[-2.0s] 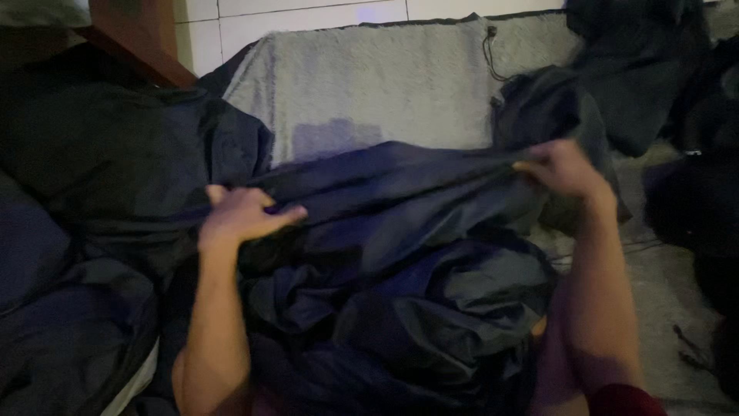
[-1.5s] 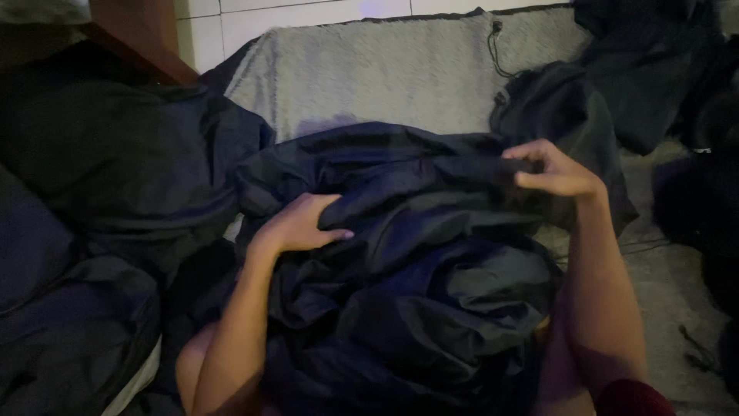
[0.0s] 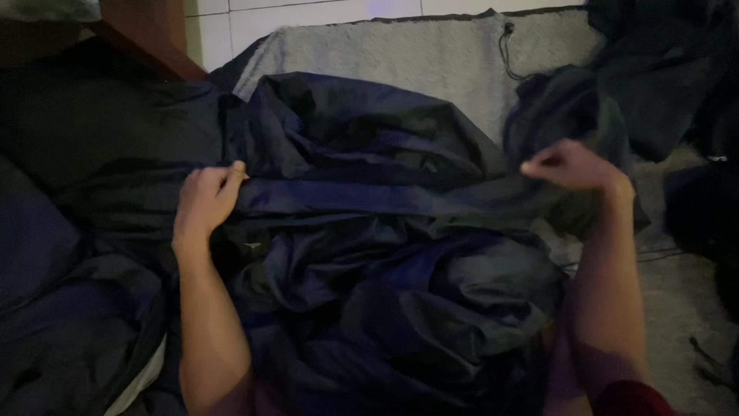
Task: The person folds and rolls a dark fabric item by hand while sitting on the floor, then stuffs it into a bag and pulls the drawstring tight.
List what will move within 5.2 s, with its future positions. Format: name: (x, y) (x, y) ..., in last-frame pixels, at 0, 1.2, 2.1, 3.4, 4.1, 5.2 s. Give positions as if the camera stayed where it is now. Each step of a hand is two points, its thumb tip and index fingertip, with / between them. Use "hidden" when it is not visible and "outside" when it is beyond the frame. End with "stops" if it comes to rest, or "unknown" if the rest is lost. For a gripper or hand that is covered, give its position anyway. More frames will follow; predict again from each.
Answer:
dark navy sleeping bag: (387, 248) (385, 270) (394, 263) (395, 245) (403, 215) (392, 220)
left hand: (244, 169)/(249, 188) (313, 188)/(324, 194) (257, 185)/(254, 200) (268, 157)/(276, 143) (277, 61)/(263, 36) (249, 280)/(235, 274)
right hand: (524, 176)/(524, 180) (357, 239)/(350, 245) (549, 193)/(528, 182) (524, 136)/(517, 133) (540, 61)/(548, 34) (454, 165)/(470, 122)

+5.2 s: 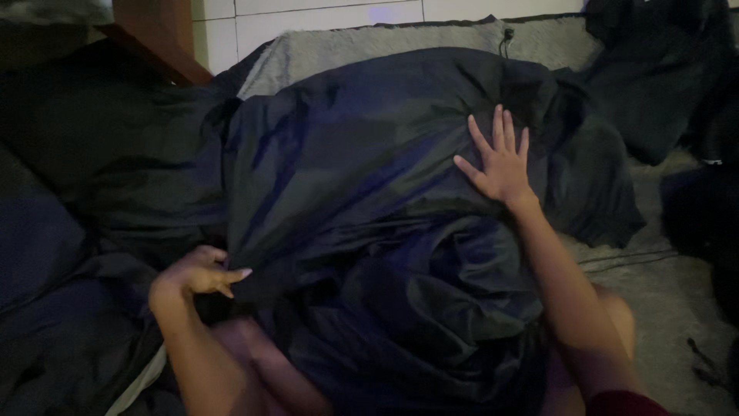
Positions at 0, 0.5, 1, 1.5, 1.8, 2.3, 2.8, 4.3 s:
dark navy sleeping bag: (393, 220) (394, 219) (398, 210) (398, 213) (404, 208) (399, 211) (396, 208) (392, 203)
left hand: (252, 279)/(237, 274) (265, 163)/(240, 143) (341, 166)/(303, 130) (339, 167)/(292, 130) (337, 165)/(293, 127) (343, 162)/(319, 124) (388, 132)/(358, 84) (339, 135)/(265, 74)
right hand: (453, 166)/(469, 123) (461, 160)/(483, 119) (451, 149)/(461, 107) (476, 87)/(491, 51) (507, 23)/(503, 24) (439, 137)/(451, 85) (412, 122)/(432, 69) (458, 104)/(491, 52)

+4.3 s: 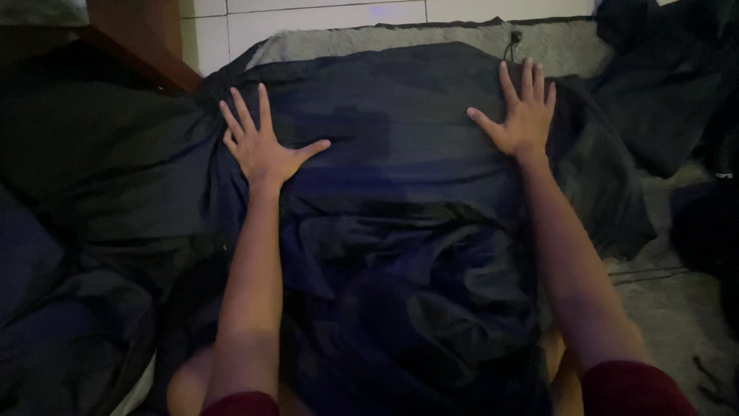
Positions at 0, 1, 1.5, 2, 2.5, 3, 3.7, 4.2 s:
dark navy sleeping bag: (393, 214) (400, 237) (400, 241) (399, 253) (399, 273) (401, 275) (418, 382) (437, 352)
left hand: (337, 141)/(259, 76) (338, 268)/(316, 220) (345, 281)/(315, 219) (342, 301)/(331, 260) (294, 304)/(295, 283) (385, 339)/(418, 317) outside outside
right hand: (463, 111)/(500, 56) (462, 240)/(450, 207) (476, 247)/(474, 196) (492, 262)/(489, 225) (522, 274)/(523, 263) (447, 335)/(455, 330) outside outside

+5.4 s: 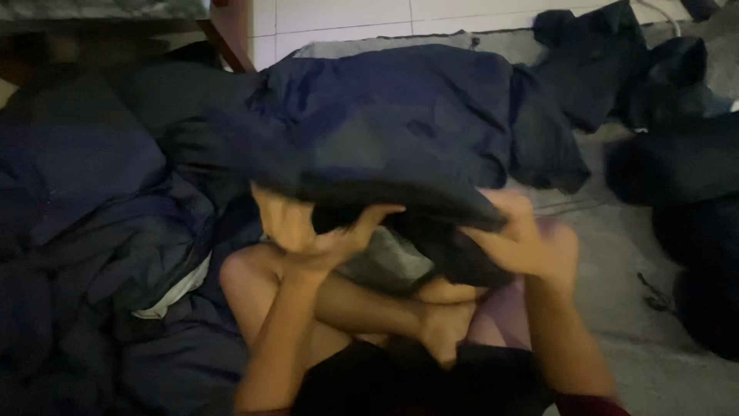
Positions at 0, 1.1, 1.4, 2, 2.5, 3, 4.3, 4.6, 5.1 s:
dark navy sleeping bag: (381, 150) (393, 170) (368, 142) (359, 147) (383, 153) (386, 155) (395, 206) (399, 224) (407, 218)
left hand: (367, 235)/(302, 207) (162, 55)/(130, 31) (293, 155)/(256, 128) (261, 202)/(205, 191) (272, 206)/(259, 226) (244, 218)/(231, 218) (231, 376)/(223, 362) (192, 378)/(154, 380) (257, 392)/(268, 347)
right hand: (466, 239)/(474, 222) (586, 42)/outside (472, 143)/(505, 117) (467, 170)/(485, 168) (505, 220)/(515, 211) (506, 221)/(536, 200) (539, 350)/(516, 289) (620, 338)/(596, 311) (543, 341)/(511, 308)

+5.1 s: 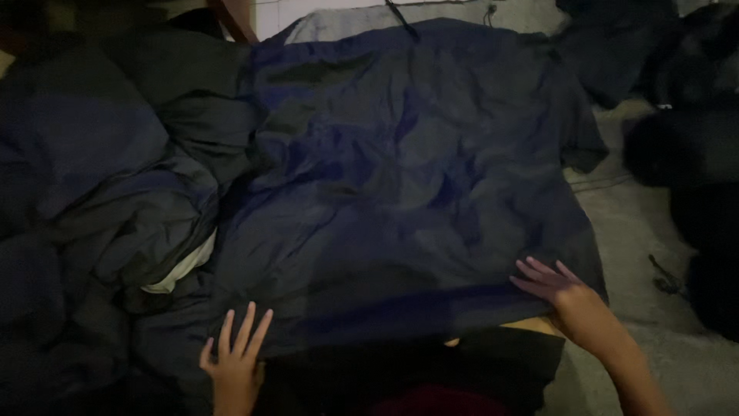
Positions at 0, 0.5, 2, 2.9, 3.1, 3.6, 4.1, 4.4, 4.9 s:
dark navy sleeping bag: (410, 196) (426, 210) (403, 166) (401, 181) (398, 176) (408, 192) (400, 194) (401, 191) (401, 178)
left hand: (261, 363)/(271, 321) (279, 377)/(297, 315) (342, 115)/(306, 78) (347, 133)/(319, 94) (343, 128)/(312, 93) (394, 163)/(375, 132) (330, 162)/(305, 130) (292, 154)/(256, 160) (296, 128)/(259, 138)
right hand: (543, 320)/(513, 287) (603, 351)/(561, 298) (435, 93)/(452, 51) (452, 104)/(470, 62) (469, 98)/(488, 62) (382, 175)/(385, 133) (481, 140)/(496, 108) (487, 126)/(532, 112) (491, 69)/(524, 85)

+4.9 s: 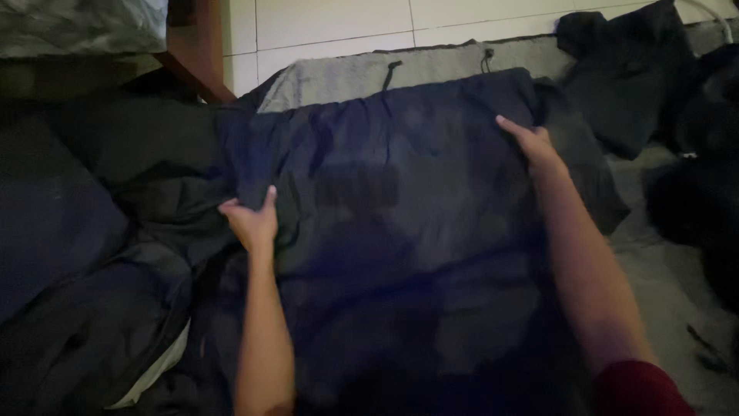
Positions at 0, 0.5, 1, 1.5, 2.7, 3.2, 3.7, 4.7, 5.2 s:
dark navy sleeping bag: (398, 243) (400, 224) (398, 196) (393, 208) (402, 222) (406, 229) (401, 223) (393, 230) (401, 230)
left hand: (278, 193)/(237, 205) (255, 116)/(241, 109) (311, 154)/(283, 116) (336, 245)/(307, 193) (286, 308)/(264, 285) outside/(346, 337) (283, 387)/(301, 354) (243, 398)/(262, 374) (243, 402)/(264, 378)
right hand: (492, 121)/(528, 132) (514, 85)/(542, 81) (449, 136)/(469, 90) (453, 211)/(458, 167) (492, 293)/(500, 270) (476, 398)/(467, 324) (526, 350)/(505, 317) (554, 356)/(540, 310) (559, 344)/(542, 306)

